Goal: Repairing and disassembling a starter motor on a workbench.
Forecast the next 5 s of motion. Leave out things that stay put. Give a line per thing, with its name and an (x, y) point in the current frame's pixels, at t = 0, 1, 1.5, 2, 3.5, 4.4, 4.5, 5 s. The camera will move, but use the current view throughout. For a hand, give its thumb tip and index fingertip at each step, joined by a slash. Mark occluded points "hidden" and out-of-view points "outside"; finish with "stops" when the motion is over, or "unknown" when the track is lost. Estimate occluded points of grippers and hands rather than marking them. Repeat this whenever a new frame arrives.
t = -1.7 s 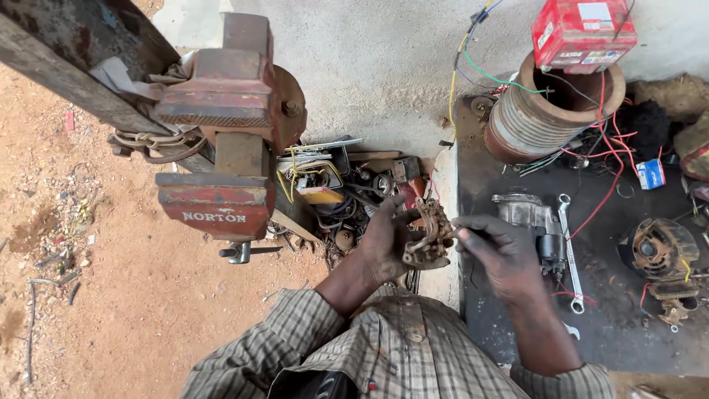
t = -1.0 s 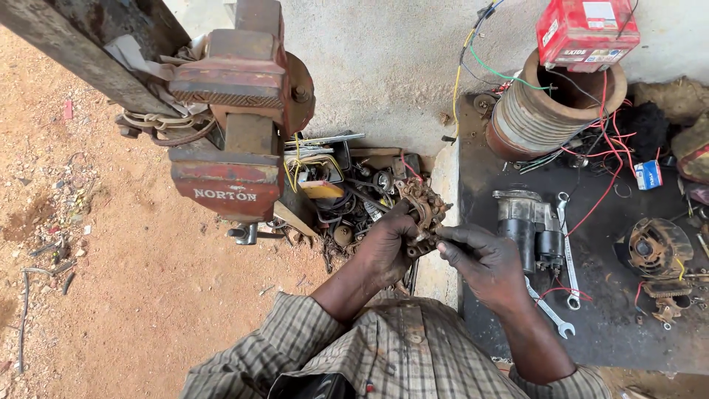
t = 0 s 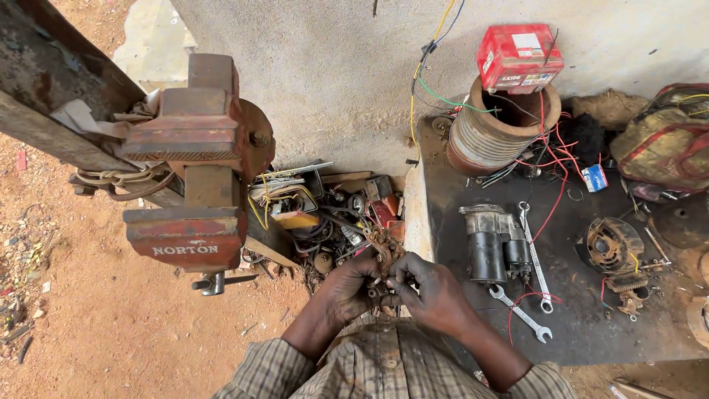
rusty rectifier plate assembly: (383, 257) (362, 244) (375, 256) hidden (383, 216) (384, 195) (385, 197) (381, 212)
yellow test lamp wire: (412, 116) (391, 156) (421, 184) (411, 128) (425, 145) (433, 129) (434, 132) (437, 150)
black test lead wire: hidden (408, 283) hidden hidden hidden (406, 238) (407, 240) (408, 251)
left hand: (381, 277)/(396, 248) (359, 268)/(372, 233) (370, 261)/(378, 245) unknown
right hand: (392, 284)/(402, 277) (387, 220)/(387, 211) (413, 266)/(414, 257) (399, 204)/(397, 194) (397, 196)/(399, 189) (414, 182)/(418, 176) (413, 184)/(418, 176) (414, 196)/(417, 189)

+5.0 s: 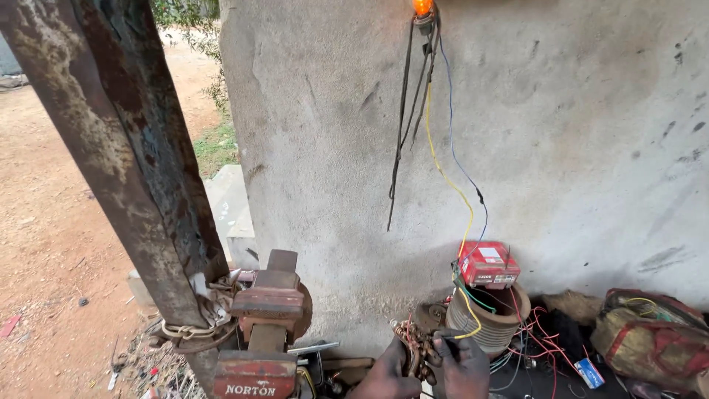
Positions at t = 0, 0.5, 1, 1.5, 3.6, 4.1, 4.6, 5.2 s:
rusty rectifier plate assembly: (414, 348) (419, 350) (411, 346) (414, 335) hidden hidden (423, 366) (419, 346)
yellow test lamp wire: (462, 294) (467, 291) (458, 287) (469, 290) hidden hidden (463, 318) (462, 292)
left hand: (416, 383)/(417, 327) (426, 389)/(426, 346) (415, 376)/(425, 341) (414, 349)/(424, 321) unknown
right hand: (438, 340)/(439, 334) (441, 342)/(443, 336) (441, 340)/(441, 334) (445, 357)/(448, 348) unknown

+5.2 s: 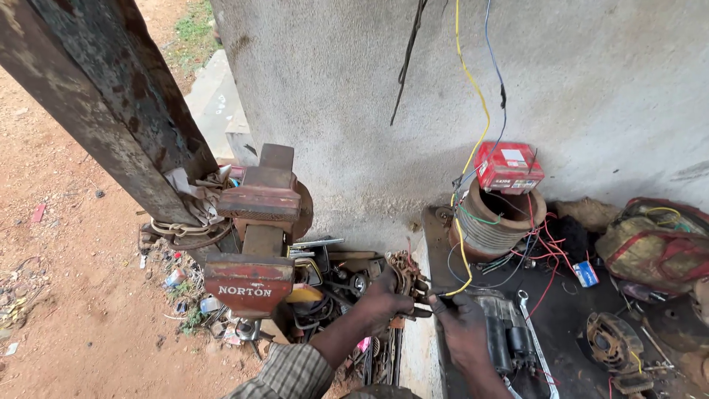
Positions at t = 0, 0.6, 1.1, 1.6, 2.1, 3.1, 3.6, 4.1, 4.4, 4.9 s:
rusty rectifier plate assembly: (407, 282) (415, 283) (416, 298) (417, 294) (413, 279) (412, 290) (405, 282) (400, 275) stops
yellow test lamp wire: (459, 231) (479, 216) (482, 220) (480, 229) (477, 237) (479, 234) (466, 220) (453, 208) (447, 201) (443, 202)
left hand: (413, 306)/(408, 263) (414, 271)/(426, 273) (424, 296)/(428, 277) (422, 279)/(428, 264) (419, 292)/(420, 273) (414, 305)/(411, 274) unknown
right hand: (432, 302)/(431, 297) (482, 290)/(475, 280) (497, 280)/(478, 273) (459, 298)/(452, 289) (437, 310)/(440, 296) (453, 304)/(458, 295) unknown

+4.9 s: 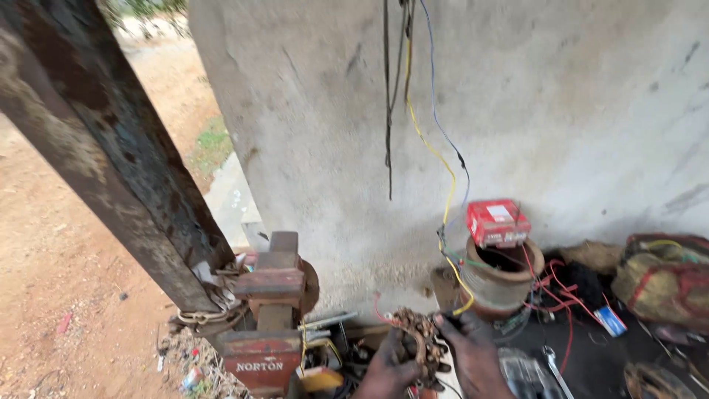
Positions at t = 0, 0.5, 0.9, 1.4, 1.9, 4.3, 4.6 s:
rusty rectifier plate assembly: (419, 341) (401, 329) (401, 330) (400, 321) (400, 318) hidden (400, 340)
yellow test lamp wire: (449, 263) (448, 267) (447, 281) (461, 282) (464, 282) hidden (448, 305)
black test lead wire: (451, 388) (444, 367) hidden hidden hidden hidden hidden
left hand: (420, 367)/(414, 323) (409, 351)/(390, 323) (411, 348)/(400, 316) (416, 344)/(397, 312) (419, 342)/(402, 312) unknown
right hand: (438, 321)/(435, 318) (452, 331)/(451, 325) (445, 356)/(440, 352) (438, 347)/(438, 337) (437, 346)/(438, 338) unknown

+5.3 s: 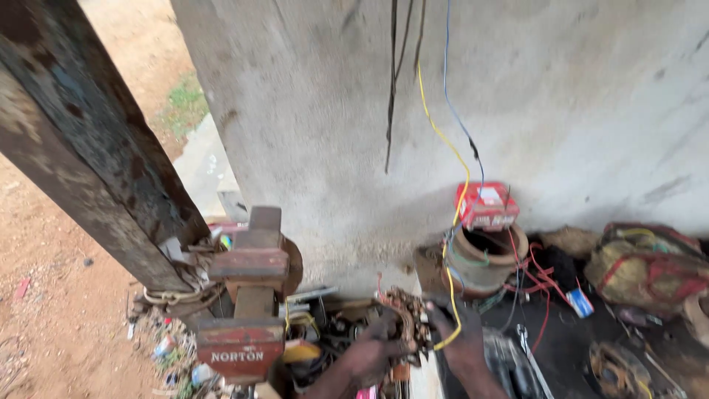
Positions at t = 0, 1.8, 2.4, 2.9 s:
rusty rectifier plate assembly: (408, 321) (387, 325) (439, 390) outside
yellow test lamp wire: (450, 279) (421, 266) (472, 315) (465, 235)
left hand: (412, 349)/(413, 316) (391, 367)/(388, 329) outside/(442, 360) outside
right hand: (429, 308)/(425, 299) (430, 364)/(426, 344) outside outside

